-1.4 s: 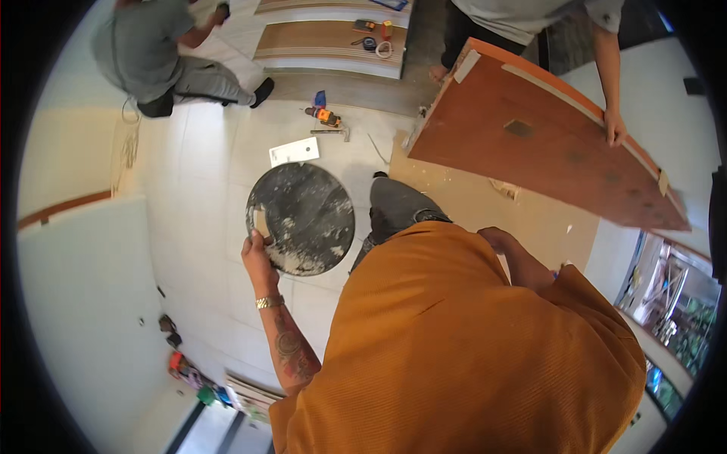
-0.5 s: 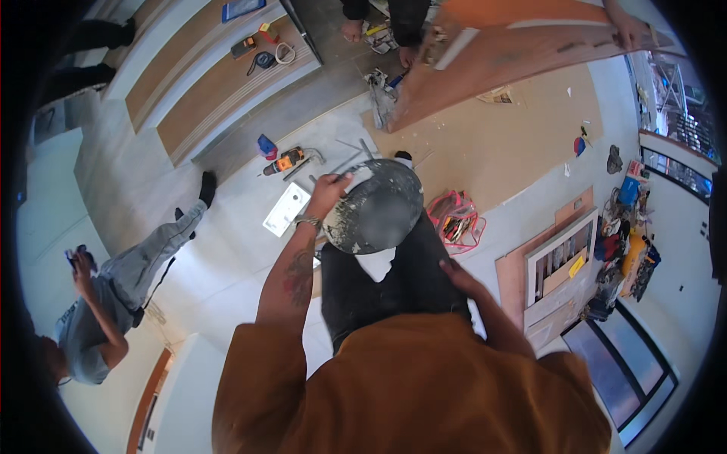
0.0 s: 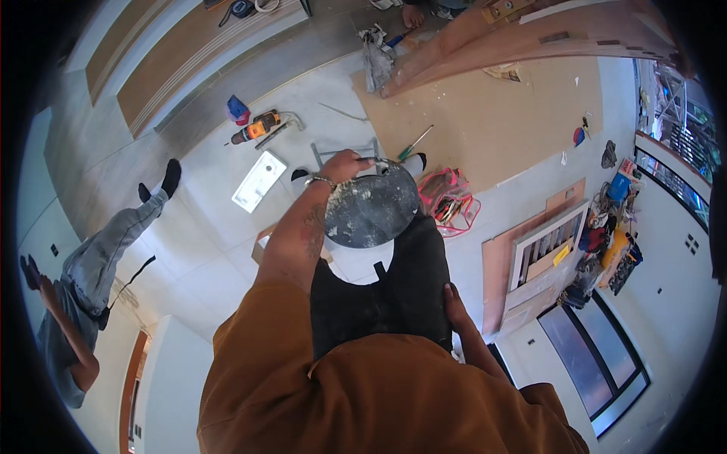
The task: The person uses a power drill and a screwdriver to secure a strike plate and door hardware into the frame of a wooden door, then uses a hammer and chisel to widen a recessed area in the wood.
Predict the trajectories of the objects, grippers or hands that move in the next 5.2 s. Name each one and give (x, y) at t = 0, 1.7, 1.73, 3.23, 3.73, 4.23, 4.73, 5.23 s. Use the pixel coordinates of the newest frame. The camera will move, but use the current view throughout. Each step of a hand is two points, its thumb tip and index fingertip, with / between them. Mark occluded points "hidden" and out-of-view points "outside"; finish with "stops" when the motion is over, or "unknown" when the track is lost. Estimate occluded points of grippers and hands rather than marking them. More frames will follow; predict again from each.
round black paint-stained stool: (370, 204) (506, 193) (506, 193) hidden hidden hidden hidden hidden
orange cordless power drill: (259, 126) hidden hidden (254, 123) (264, 132) (291, 110) (274, 57) (282, 87)
left hand: (373, 163)/(358, 173) (482, 116)/(476, 83) (477, 112)/(466, 74) (252, 124)/(259, 125) (291, 226)/(269, 212) (428, 154)/(420, 116) (412, 108)/(409, 69) (281, 170)/(265, 118)
right hand: (447, 284)/(445, 283) (533, 237)/(541, 239) (529, 229)/(538, 231) (397, 187)/(389, 182) (383, 206)/(374, 199) (398, 176)/(394, 176) (362, 142)/(357, 138) (344, 135)/(343, 136)

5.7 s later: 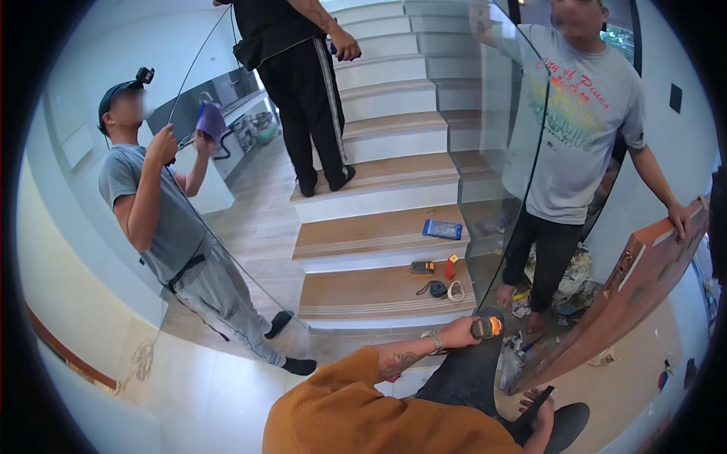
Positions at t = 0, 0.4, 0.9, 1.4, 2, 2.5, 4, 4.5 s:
orange cordless power drill: (485, 328) (517, 288) (512, 273) (512, 282) (502, 280) stops
left hand: (477, 345)/(482, 325) (513, 309)/(514, 296) (516, 291)/(519, 282) (512, 296)/(511, 283) (504, 294)/(504, 288) (503, 295)/(504, 289) (499, 296)/(500, 290) (499, 296)/(498, 290)
right hand: (540, 390)/(531, 392) (562, 396)/(555, 393) (572, 360)/(568, 360) (630, 242)/(635, 235) (629, 212)/(619, 217) (628, 215)/(619, 219) (580, 281)/(606, 266) (580, 281)/(610, 266)

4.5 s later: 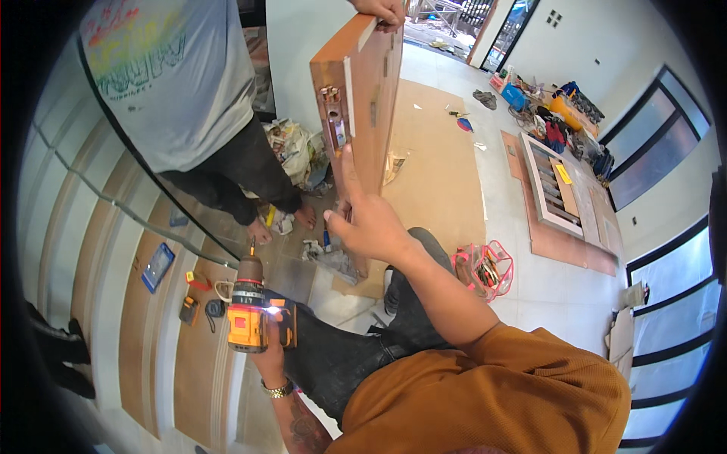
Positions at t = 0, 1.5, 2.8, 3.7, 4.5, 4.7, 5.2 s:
orange cordless power drill: (249, 311) (247, 312) (331, 237) (334, 234) (340, 236) (335, 238) (334, 250)
left hand: (271, 322)/(262, 314) (272, 320)/(260, 309) (340, 253)/(334, 242) (350, 244)/(328, 230) (345, 240)/(325, 227) (347, 246)/(326, 232) (351, 259)/(326, 248)
right hand: (333, 218)/(357, 149) (297, 232)/(320, 158) (306, 50)/(300, 68) (334, 30)/(301, 85) (335, 31)/(298, 89) (343, 34)/(305, 88) (328, 70)/(312, 95)

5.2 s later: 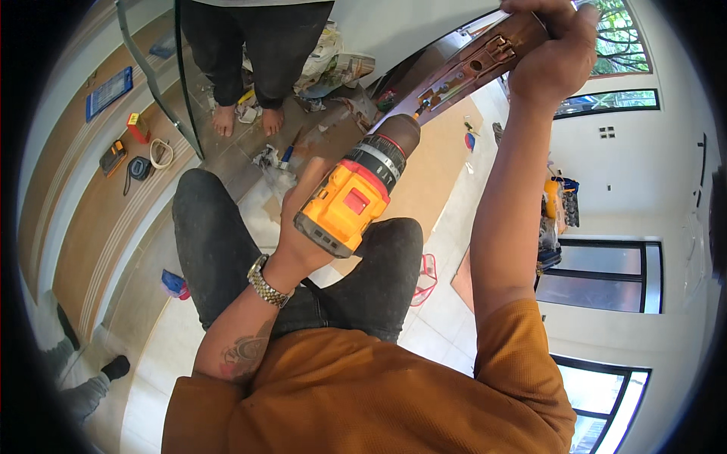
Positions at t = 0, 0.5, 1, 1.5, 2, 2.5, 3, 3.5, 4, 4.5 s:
orange cordless power drill: (356, 191) (350, 198) (353, 199) (372, 181) (364, 156) (399, 156) (381, 155) (376, 158) (366, 191) (379, 165)
small dark screw: (423, 107) (413, 117) (426, 108) (427, 139) (427, 167) (456, 118) (481, 74) (488, 78) (486, 91) hidden
left hand: (370, 217)/(347, 182) (365, 224)/(342, 194) (364, 223)/(346, 187) (381, 212)/(370, 170) (374, 197)/(369, 172) (400, 167)/(391, 122) (386, 159)/(367, 118) (380, 199)/(374, 147) (371, 233)/(357, 176) (390, 209)/(377, 150)
right hand: (599, 29)/(532, 10) (415, 139)/(391, 124) (430, 116)/(423, 101) (404, 158)/(399, 145) (435, 146)/(425, 142) (462, 105)/(436, 92) (462, 93)/(447, 66) (470, 89)/(463, 67) (473, 91)/(479, 86) (434, 133)/(416, 109)

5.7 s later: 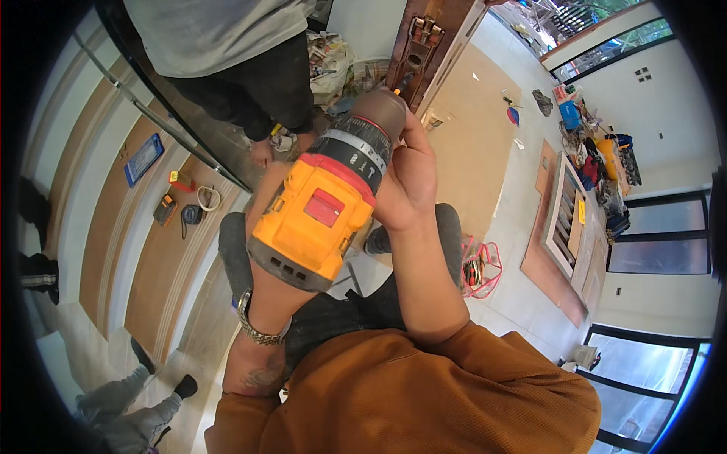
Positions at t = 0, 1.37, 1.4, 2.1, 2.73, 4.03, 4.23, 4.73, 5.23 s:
orange cordless power drill: (327, 199) (206, 296) (197, 305) (159, 319) (152, 265) (150, 256) stops
green-handled screwdriver: hidden (390, 271) (390, 271) (390, 271) (390, 271) hidden hidden hidden (427, 222)
left hand: (324, 232)/(329, 211) (225, 333)/(196, 315) (217, 340)/(190, 322) (136, 320)/(143, 309) (137, 259)/(140, 257) (173, 240)/(170, 240) (178, 231)/(177, 233) (211, 242)/(210, 236) (333, 198)/(301, 190)
right hand: (400, 100)/(374, 98) (391, 128)/(384, 178) (387, 133)/(383, 177) (309, 283)/(301, 279) (411, 303)/(407, 296) (383, 263)/(395, 237) (390, 269)/(404, 242) (416, 246)/(437, 216) (420, 229)/(416, 234)

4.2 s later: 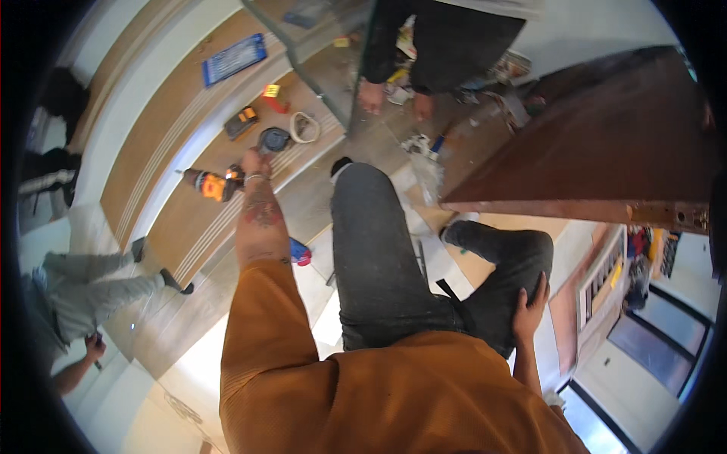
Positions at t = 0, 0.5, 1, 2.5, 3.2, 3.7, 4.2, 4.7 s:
green-handled screwdriver: hidden hidden (512, 228) (553, 330) (567, 321) (579, 308) (572, 294) (564, 299)
left hand: (261, 152)/(258, 153) (360, 210)/(347, 195) (516, 214)/(488, 190) (549, 363)/(568, 342) (580, 367)/(579, 350) (605, 359)/(600, 337) (594, 340)/(595, 315) (584, 345)/(588, 310)
right hand: (521, 293)/(541, 274) (548, 281)/(571, 262) (509, 235)/(503, 238) (571, 346)/(572, 336) (697, 325)/(700, 301) unknown

